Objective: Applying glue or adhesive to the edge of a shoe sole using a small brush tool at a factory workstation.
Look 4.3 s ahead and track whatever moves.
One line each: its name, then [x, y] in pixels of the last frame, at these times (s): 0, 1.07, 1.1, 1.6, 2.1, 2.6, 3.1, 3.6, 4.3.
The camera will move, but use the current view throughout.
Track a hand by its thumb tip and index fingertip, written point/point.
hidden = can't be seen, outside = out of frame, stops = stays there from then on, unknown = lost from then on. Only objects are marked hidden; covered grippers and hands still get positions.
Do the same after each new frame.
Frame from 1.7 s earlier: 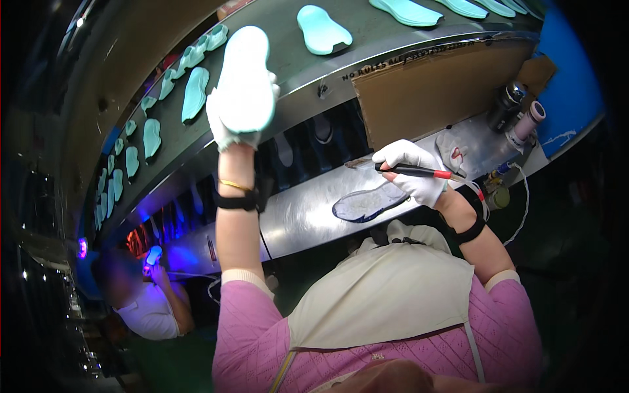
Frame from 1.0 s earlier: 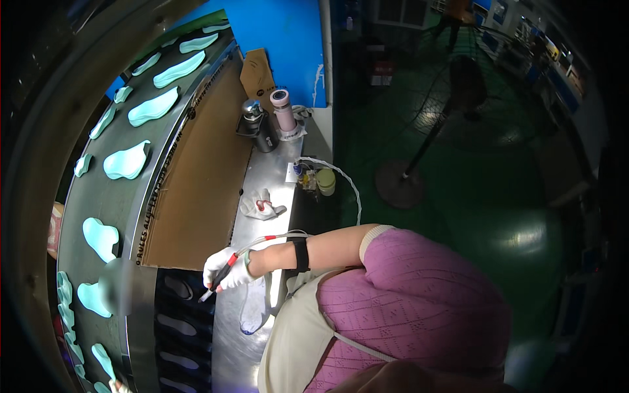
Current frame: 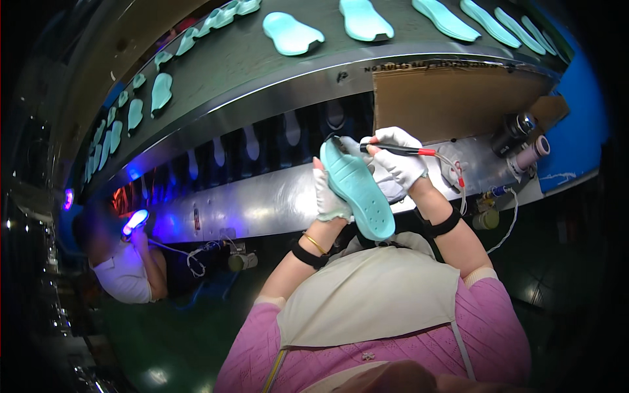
glue brush with red-taped handle and hose: [395, 150] [386, 195] [386, 192] [378, 204] [378, 206] [381, 199] [389, 171] [378, 171] [366, 205]
mint green shoe sole: [357, 189] [335, 190] [334, 188] [310, 169] [329, 169] [334, 176] [295, 169] [348, 192] [321, 176]
left hand: [309, 159]/[348, 144] [302, 186]/[346, 174] [298, 185]/[345, 170] [274, 174]/[319, 144] [291, 159]/[343, 150] [320, 147]/[344, 155] [259, 152]/[301, 148] [314, 174]/[351, 166] [290, 169]/[321, 152]
right hand: [372, 150]/[375, 141] [364, 200]/[365, 193] [365, 197]/[366, 191] [356, 208]/[357, 202] [364, 226]/[360, 215] [362, 212]/[362, 206] [370, 180]/[372, 166] [354, 173]/[358, 163] [349, 212]/[347, 204]

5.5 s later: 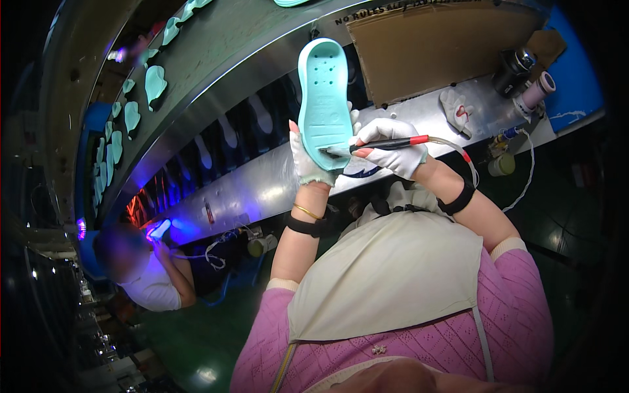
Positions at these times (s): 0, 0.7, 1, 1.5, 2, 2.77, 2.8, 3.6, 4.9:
glue brush with red-taped handle and hose: [385, 144] [371, 154] [372, 144] [374, 158] [377, 140] [386, 106] [386, 107] [376, 115] [410, 95]
mint green shoe sole: [325, 104] [352, 126] [350, 131] [324, 122] [326, 123] [331, 136] [331, 136] [320, 133] [231, 19]
left hand: [287, 122]/[330, 99] [312, 119]/[337, 120] [319, 116]/[342, 124] [293, 128]/[330, 112] [298, 139]/[332, 120] [299, 143]/[338, 131] [300, 143]/[338, 132] [286, 142]/[326, 124] [210, 45]/[252, 29]
right hand: [359, 154]/[362, 145] [361, 178]/[354, 165] [363, 165]/[355, 154] [348, 170]/[348, 167] [351, 147]/[351, 144] [367, 120]/[366, 111] [368, 113]/[367, 104] [351, 118]/[352, 118] [390, 98]/[386, 84]

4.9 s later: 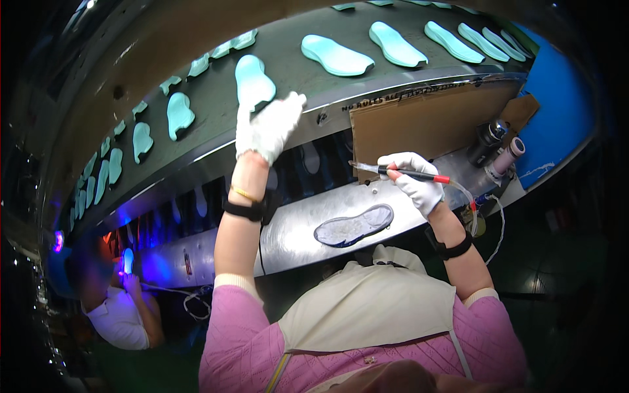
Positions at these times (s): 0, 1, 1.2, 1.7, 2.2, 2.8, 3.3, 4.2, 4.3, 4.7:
glue brush with red-taped handle and hose: [407, 173] [367, 191] [363, 197] [382, 226] [399, 239] [396, 254] [350, 254] [369, 255] [365, 266] [357, 273]
mint green shoe sole: [180, 114] [194, 188] [270, 244] [321, 261] [338, 267] [352, 273] [336, 272] [337, 264] [334, 260] [309, 250]
left hand: [247, 100]/[284, 96] [133, 180]/[135, 182] [239, 187]/[246, 203] [318, 230]/[341, 231] [354, 199]/[378, 202] [320, 248]/[342, 237] [299, 253]/[324, 240] [315, 257]/[345, 244] [312, 255]/[340, 245] [283, 258]/[318, 232]
right hand: [392, 175]/[389, 163] [350, 194]/[351, 185] [347, 202]/[347, 194] [361, 229]/[366, 220] [377, 246]/[382, 236] [372, 255]/[372, 250] [332, 255]/[333, 247] [354, 259]/[355, 254] [350, 268]/[351, 263] [340, 279]/[341, 273]

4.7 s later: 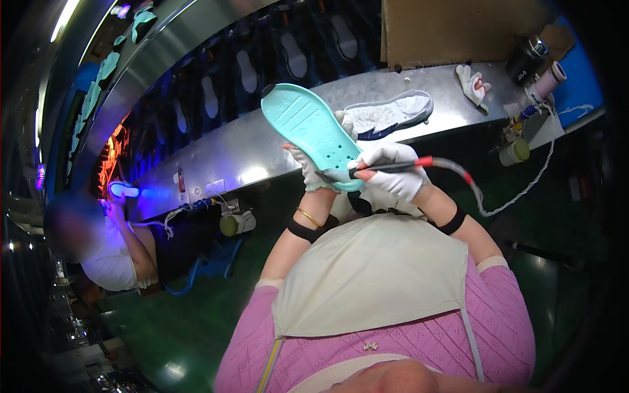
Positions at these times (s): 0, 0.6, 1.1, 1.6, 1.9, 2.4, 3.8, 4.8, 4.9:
glue brush with red-taped handle and hose: [386, 168] [383, 162] [382, 160] [401, 127] [397, 121] [389, 122] [381, 154] stops
mint green shoe sole: [313, 134] [319, 127] [338, 129] [315, 110] [316, 142] [352, 147] [325, 103] [331, 94] [336, 100]
left hand: [276, 147]/[327, 113] [271, 131]/[336, 105] [318, 104]/[348, 111] [282, 100]/[312, 93] [296, 129]/[331, 122] [314, 129]/[350, 121] [291, 121]/[331, 97] [290, 101]/[335, 92] [293, 102]/[340, 95]
right hand: [360, 176]/[361, 167] [364, 169]/[364, 159] [366, 174]/[364, 167] [380, 142]/[382, 133] [376, 126]/[377, 115] [361, 127]/[364, 119] [357, 161]/[359, 151] [356, 162]/[357, 155] [358, 166]/[360, 159]

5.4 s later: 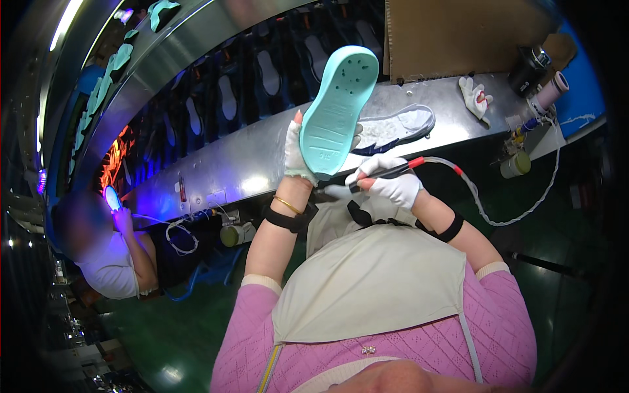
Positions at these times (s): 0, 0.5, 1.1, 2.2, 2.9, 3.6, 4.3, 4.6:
glue brush with red-taped handle and hose: [384, 175] [387, 152] [373, 158] [396, 83] [394, 137] [425, 126] [390, 116] [403, 115]
mint green shoe sole: [337, 112] [357, 133] [329, 115] [336, 130] [317, 120] outside outside outside
mint green shoe sole: [121, 56] [121, 56] [121, 56] [121, 56] [121, 56] [121, 56] [99, 71] [190, 118]
left hand: [294, 112]/[342, 106] [327, 113]/[351, 124] [297, 113]/[336, 107] [300, 134]/[346, 122] [285, 125]/[314, 117] outside [145, 10]/[145, 7] [146, 70]/[160, 70]
right hand: [358, 185]/[358, 177] [371, 172]/[367, 161] [350, 163]/[350, 158] [370, 81]/[374, 79] [370, 140]/[370, 134] [395, 127]/[399, 122] [372, 124]/[372, 112] [378, 122]/[379, 113]

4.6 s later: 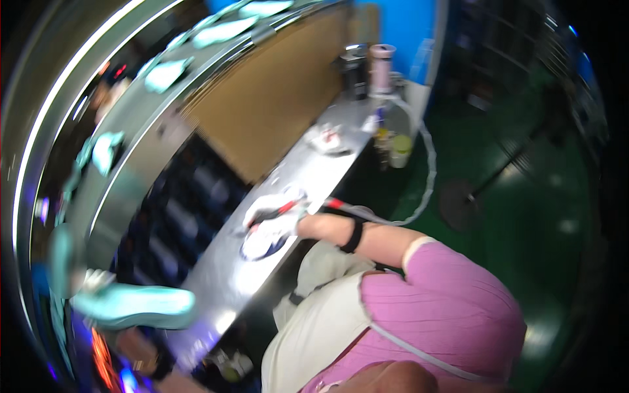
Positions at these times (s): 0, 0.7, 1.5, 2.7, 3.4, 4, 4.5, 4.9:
glue brush with red-taped handle and hose: [269, 214] [253, 219] [282, 258] [270, 259] [273, 254] [266, 227] [267, 236] [270, 255]
mint green shoe sole: [135, 306] [255, 271] [258, 284] [214, 263] [237, 262] [234, 273] [255, 266] [241, 266]
left hand: [87, 285]/[95, 282] [210, 267]/[232, 239] [213, 280]/[246, 252] [191, 284]/[222, 243] [218, 250]/[243, 243] [215, 274]/[231, 256] [227, 272]/[243, 250] [215, 274]/[229, 248]
right hand: [255, 234]/[251, 227] [239, 234]/[236, 226] [270, 270]/[265, 266] [262, 274]/[258, 267] [273, 274]/[269, 271] [252, 242]/[251, 233] [250, 252]/[247, 246] [259, 268]/[255, 263]

